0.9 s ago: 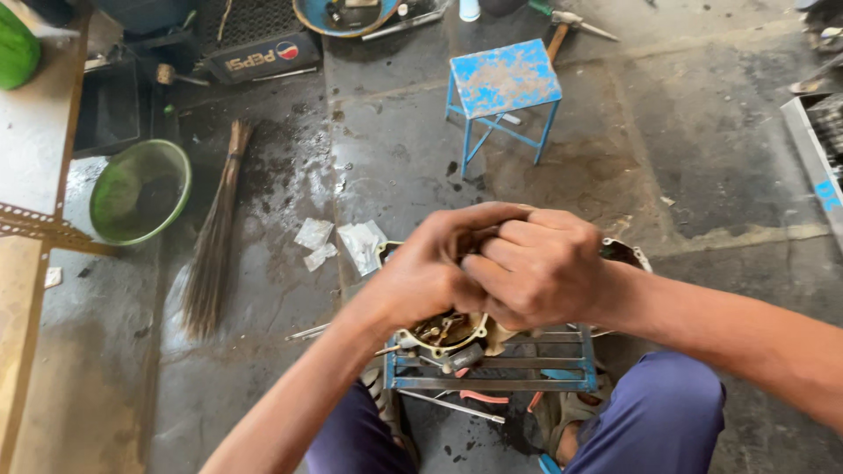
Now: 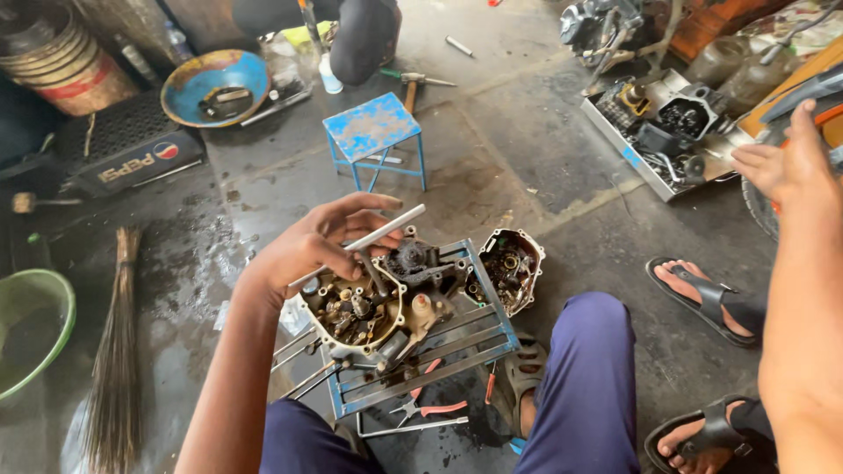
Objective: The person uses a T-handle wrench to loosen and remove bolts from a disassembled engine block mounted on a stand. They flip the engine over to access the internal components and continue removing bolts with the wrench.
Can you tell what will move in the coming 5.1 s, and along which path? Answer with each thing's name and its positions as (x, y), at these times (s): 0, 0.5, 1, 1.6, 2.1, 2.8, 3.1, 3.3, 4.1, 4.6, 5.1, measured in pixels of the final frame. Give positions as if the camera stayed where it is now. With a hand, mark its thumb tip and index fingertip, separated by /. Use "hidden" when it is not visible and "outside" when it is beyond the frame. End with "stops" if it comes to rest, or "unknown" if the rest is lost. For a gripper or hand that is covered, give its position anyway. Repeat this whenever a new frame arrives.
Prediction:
metal T-handle wrench: (364, 253) (369, 248) (370, 257) (371, 268) (361, 278) (343, 294) (374, 269) (386, 244) (336, 208) (318, 215) (303, 209)
left hand: (346, 275)/(395, 208) (364, 269)/(395, 184) (372, 273)/(414, 185) (381, 270)/(423, 186) (379, 280)/(407, 183) (374, 260)/(322, 171) (362, 262)/(323, 205) (376, 286)/(362, 250) (348, 256)/(335, 238) (337, 260)/(321, 252) (329, 257)/(320, 248)
right hand: (806, 81)/(787, 117) (557, 8)/outside (374, 258)/(400, 243) (369, 248)/(393, 238) (382, 255)/(376, 232) (331, 290)/(324, 263) (359, 263)/(364, 249) (363, 199)/(352, 238) (325, 234)/(324, 225) (306, 238)/(306, 235) (297, 234)/(299, 232)

